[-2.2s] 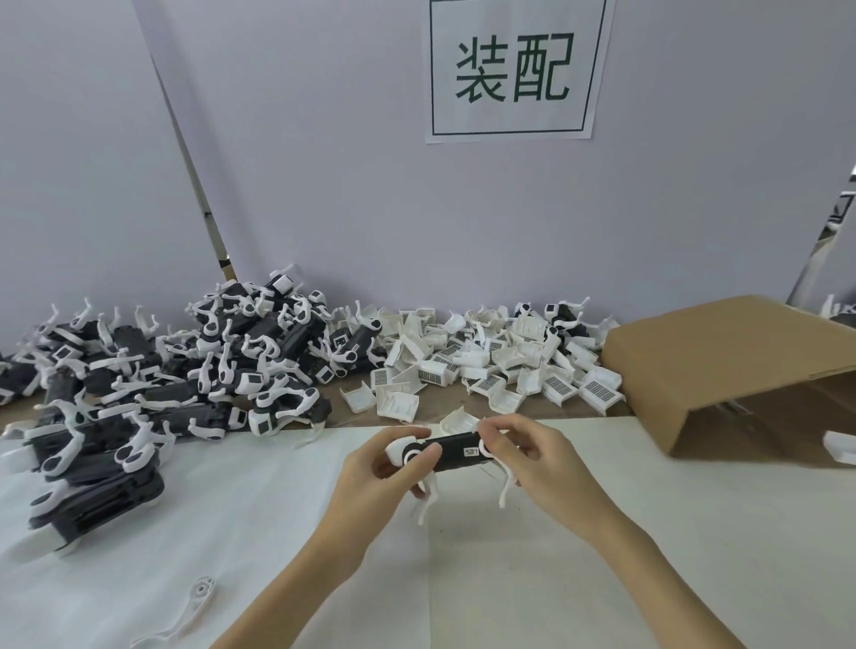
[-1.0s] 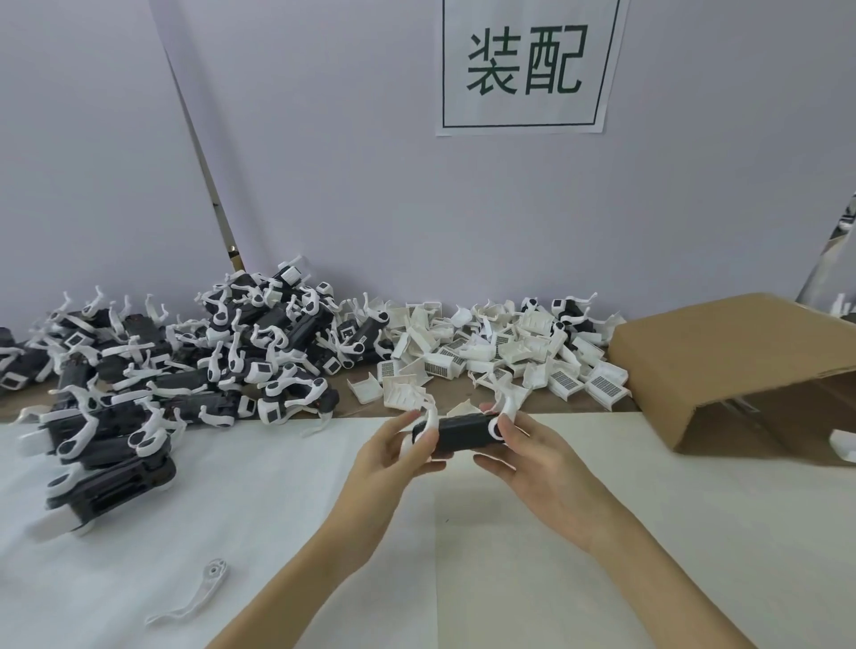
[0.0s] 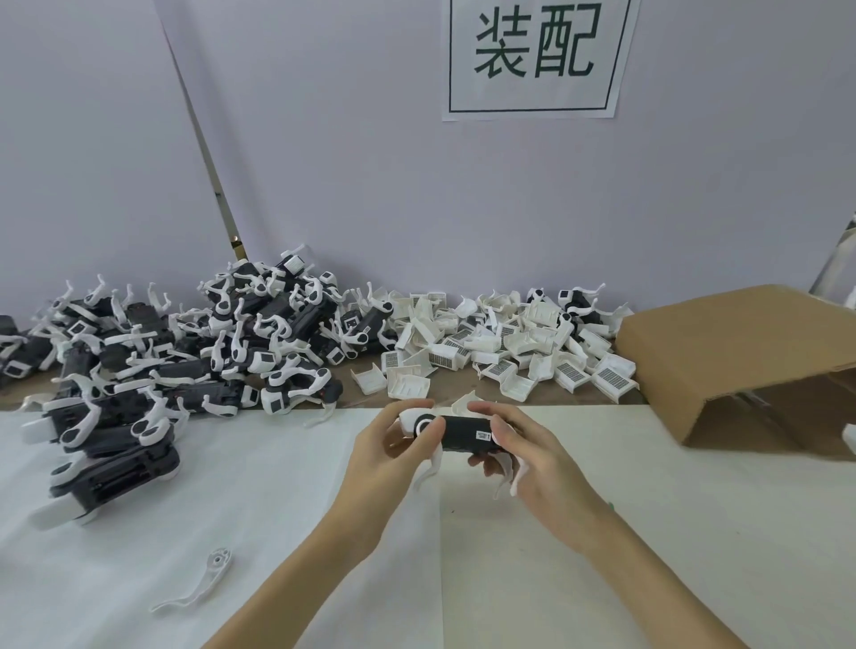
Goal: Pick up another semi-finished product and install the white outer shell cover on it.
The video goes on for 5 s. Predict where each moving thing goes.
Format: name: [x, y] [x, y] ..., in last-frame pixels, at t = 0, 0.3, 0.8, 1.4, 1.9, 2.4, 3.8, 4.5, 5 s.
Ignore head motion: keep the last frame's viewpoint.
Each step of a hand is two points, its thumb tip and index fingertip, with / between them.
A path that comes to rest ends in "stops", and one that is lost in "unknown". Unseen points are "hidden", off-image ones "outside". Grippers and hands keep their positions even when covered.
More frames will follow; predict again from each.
black and white toy robot dog: [461, 434] [453, 435] [470, 428] [456, 435] [448, 432] [459, 423] [446, 435] [409, 431] [394, 428]
white shell cover with grille: [467, 403] [467, 403] [467, 403] [467, 403] [467, 403] [467, 403] [467, 403] [464, 408] [491, 413]
left hand: [441, 418]/[436, 398] [490, 456]/[453, 404] [421, 389]/[445, 388] [431, 463]/[427, 402] [461, 431]/[439, 410] [417, 390]/[442, 412] [431, 415]/[443, 408] [381, 408]/[383, 413] [369, 406]/[372, 412]
right hand: [491, 421]/[468, 408] [457, 464]/[440, 422] [468, 450]/[465, 407] [482, 465]/[484, 401] [458, 460]/[447, 431] [471, 450]/[468, 427] [474, 455]/[449, 420] [510, 431]/[463, 382] [486, 431]/[502, 408]

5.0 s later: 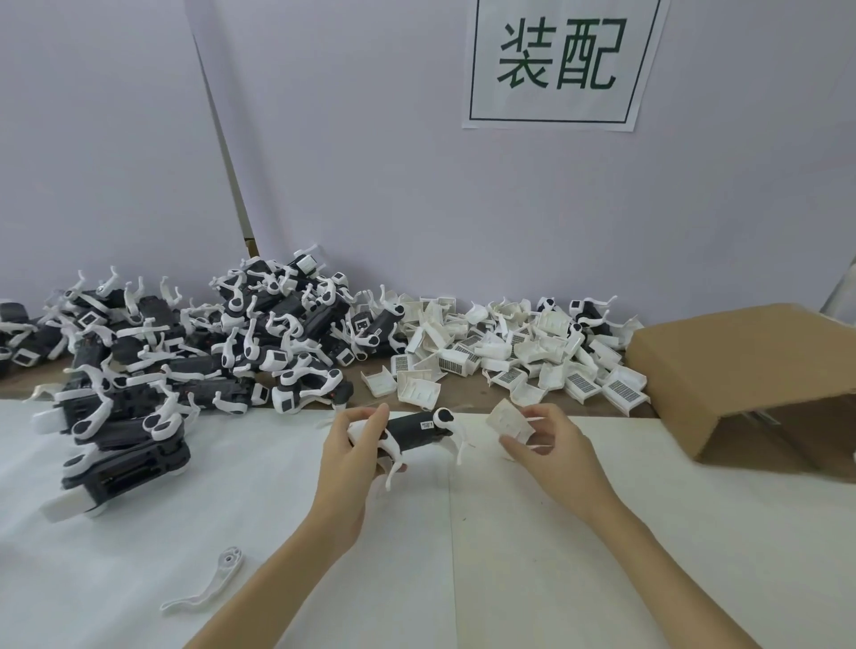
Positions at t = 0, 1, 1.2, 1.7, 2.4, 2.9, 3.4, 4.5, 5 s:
black and white toy robot dog: [408, 432] [460, 462] [457, 459] [470, 436] [470, 429] [471, 437] [465, 445] [456, 451] [473, 458]
white shell cover with grille: [510, 422] [488, 445] [481, 446] [483, 437] [469, 439] [473, 449] [458, 455] [460, 456] [485, 450]
left hand: [384, 409]/[385, 416] [480, 481]/[465, 413] [476, 473]/[469, 415] [484, 476]/[476, 417] [449, 432]/[453, 436] [470, 442]/[457, 439] [465, 453]/[451, 438] [455, 458]/[448, 436] [459, 481]/[441, 429]
right hand: [499, 439]/[515, 416] [485, 419]/[482, 411] [479, 423]/[477, 401] [489, 419]/[451, 427] [480, 430]/[457, 428] [482, 432]/[458, 426] [466, 450]/[469, 426] [463, 462]/[461, 427] [494, 428]/[486, 452]

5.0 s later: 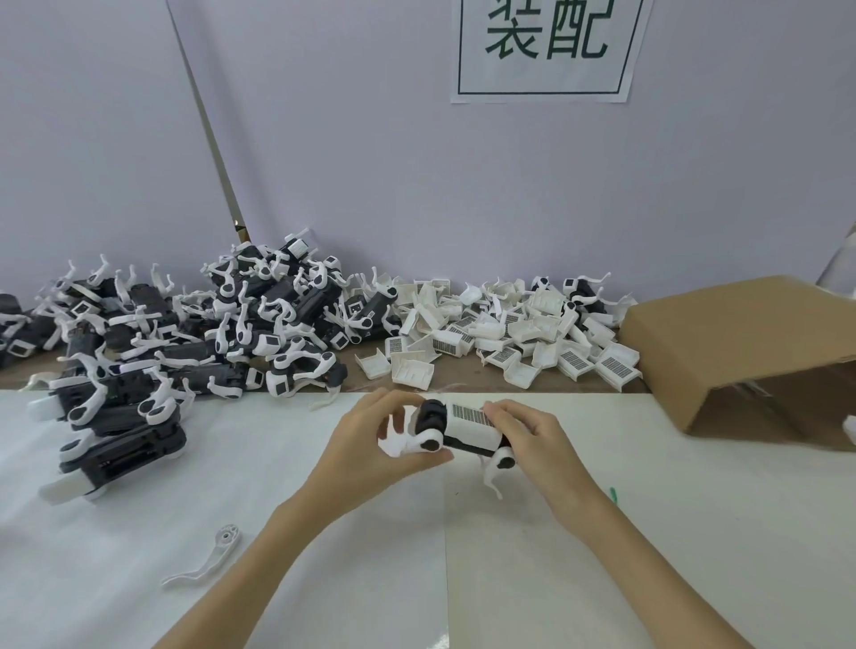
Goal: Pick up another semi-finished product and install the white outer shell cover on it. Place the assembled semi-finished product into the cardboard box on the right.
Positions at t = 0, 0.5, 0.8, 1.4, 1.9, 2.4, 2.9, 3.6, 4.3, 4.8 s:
black and white toy robot dog: [463, 434] [458, 420] [469, 376] hidden hidden hidden hidden hidden hidden hidden
white shell cover with grille: [471, 424] [456, 410] [480, 360] hidden hidden hidden hidden hidden hidden hidden
black and white toy robot dog: [584, 292] [584, 292] [584, 292] [592, 292] [596, 272] [622, 282] hidden hidden hidden hidden
black and white toy robot dog: hidden hidden [554, 286] [554, 286] [554, 286] [554, 286] [563, 292] [640, 236] hidden hidden
left hand: [449, 456]/[431, 406] [429, 417]/[436, 397] [376, 384]/[406, 383] [439, 432]/[442, 447] [431, 433]/[433, 450] [444, 432]/[437, 450] [451, 437]/[437, 454] [450, 444]/[443, 449] [452, 461]/[437, 464] [451, 464]/[432, 469]
right hand: [484, 404]/[477, 428] [474, 408]/[459, 400] [502, 377]/[509, 411] [594, 311]/[586, 285] [612, 283]/[612, 267] [647, 272]/[638, 283] [581, 298]/[572, 297] [681, 240]/[680, 244] [420, 303]/[414, 280] [382, 293]/[390, 292]

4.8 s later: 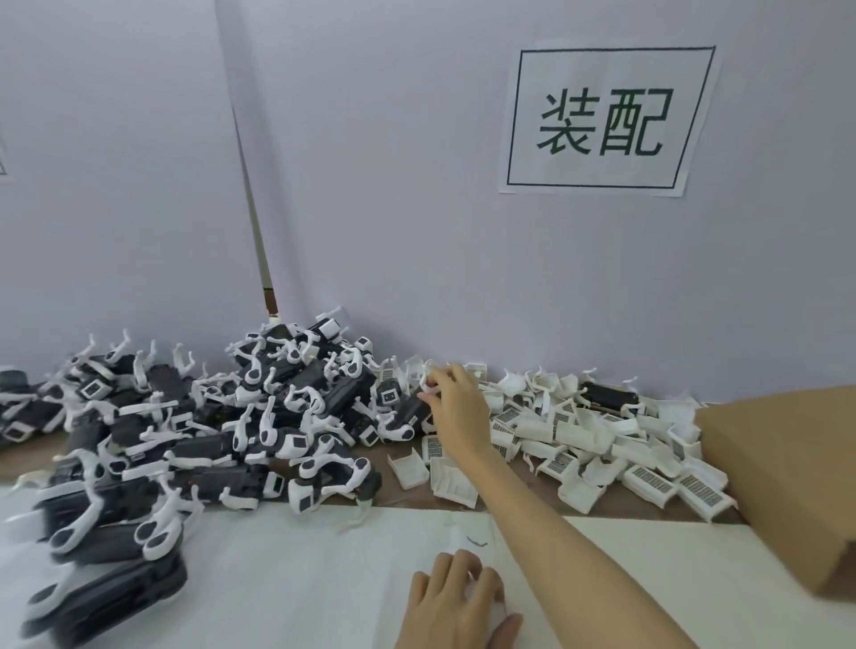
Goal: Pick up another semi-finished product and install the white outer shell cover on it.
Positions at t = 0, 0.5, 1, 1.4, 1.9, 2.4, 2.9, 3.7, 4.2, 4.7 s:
black and white toy robot dog: [413, 405] [563, 536] [555, 587] [566, 579] [562, 574] [574, 580] [545, 568] [567, 582] [567, 599] [560, 598]
left hand: [523, 636]/[494, 637] [538, 601]/[479, 512] [516, 573]/[526, 589] [535, 601]/[524, 544] [504, 615]/[515, 523] [545, 607]/[536, 536] [526, 600]/[543, 564] [541, 574]/[548, 537] outside/[522, 554] [549, 647]/[523, 553]
right hand: [423, 388]/[431, 385] [587, 508]/[605, 518] [583, 573]/[587, 540] [594, 599]/[583, 536] [615, 561]/[581, 566] [601, 584]/[596, 547] [561, 621]/[548, 573] [581, 605]/[579, 552] outside/[591, 548] [595, 642]/[577, 548]

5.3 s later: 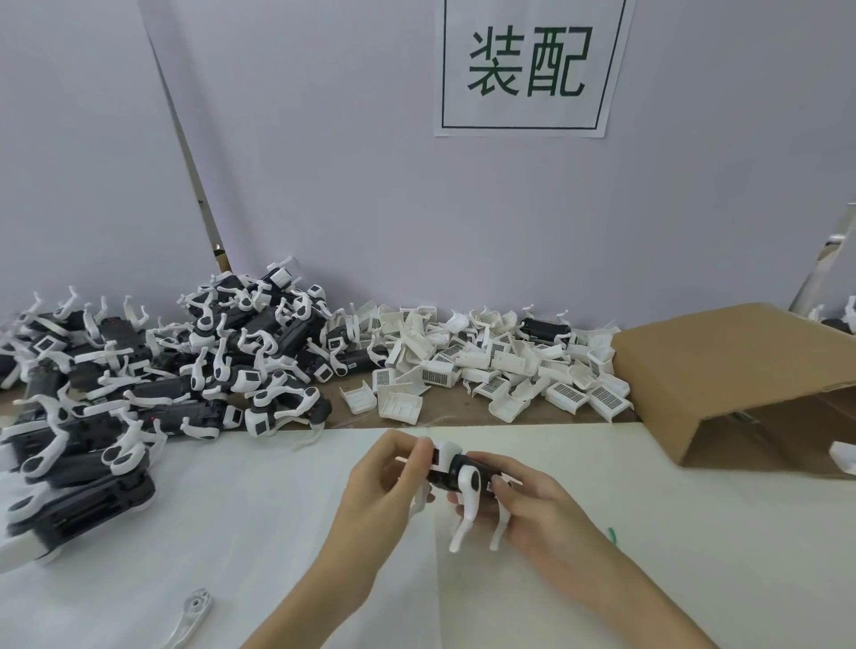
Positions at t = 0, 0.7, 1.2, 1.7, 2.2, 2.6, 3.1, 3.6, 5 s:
black and white toy robot dog: [461, 475] [416, 461] [421, 466] [433, 479] [449, 489] [444, 475] [449, 478] [464, 490] [450, 460]
white shell cover with grille: [507, 407] [504, 407] [494, 421] [438, 473] [456, 486] [453, 482] [456, 486] [466, 476] [459, 453]
left hand: [427, 442]/[439, 467] [411, 470]/[399, 454] [424, 483]/[406, 453] [445, 512]/[422, 445] [450, 529]/[439, 451] [436, 478]/[431, 424] [439, 485]/[434, 429] [460, 511]/[457, 454] [441, 463]/[434, 435]
right hand: [490, 485]/[469, 466] [538, 425]/[498, 386] [494, 448]/[502, 445] [445, 489]/[448, 451] [455, 515]/[451, 465] [440, 515]/[446, 447] [460, 477]/[465, 462] [481, 457]/[456, 488] [474, 481]/[466, 431]

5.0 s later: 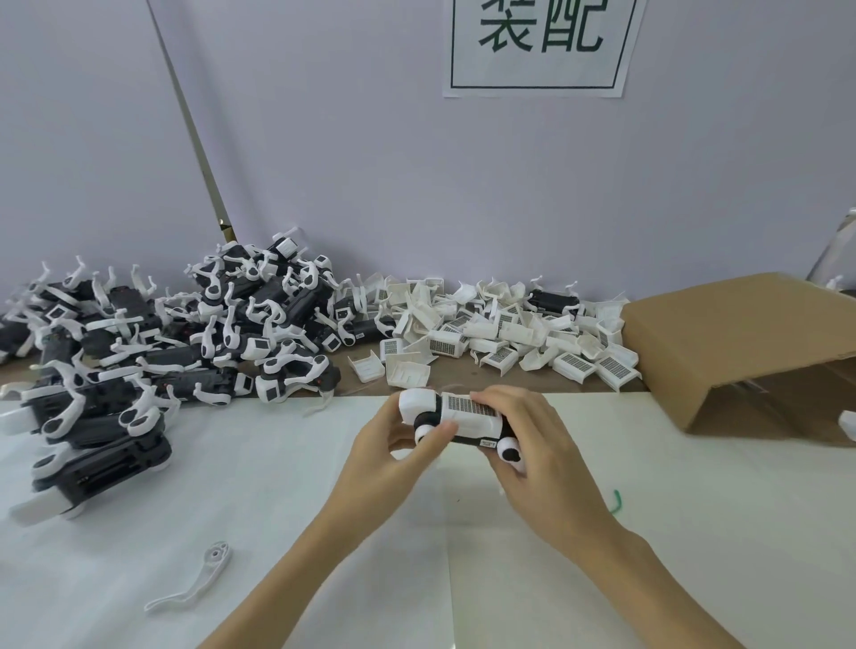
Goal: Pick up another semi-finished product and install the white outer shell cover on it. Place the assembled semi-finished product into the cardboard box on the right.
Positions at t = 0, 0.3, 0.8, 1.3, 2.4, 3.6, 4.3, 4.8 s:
black and white toy robot dog: [460, 423] [463, 460] [465, 457] [440, 438] [460, 438] hidden hidden hidden
white shell cover with grille: [469, 415] [472, 465] [467, 461] [457, 430] [466, 435] hidden hidden hidden
tangled pair of toy robot dogs: [297, 375] [297, 375] [297, 375] [297, 375] [297, 375] [296, 372] [406, 391] [442, 395]
left hand: [451, 424]/[444, 398] [451, 482]/[454, 418] [452, 443]/[455, 435] [471, 446]/[431, 415] [449, 470]/[444, 393] [331, 401]/[316, 360] [414, 404]/[426, 396] [390, 391]/[396, 382]
right hand: [482, 444]/[475, 394] [474, 453]/[472, 437] [462, 448]/[467, 438] [466, 442]/[449, 407] [492, 468]/[485, 407] [516, 393]/[488, 384] [497, 413]/[481, 394] [486, 402]/[474, 384]

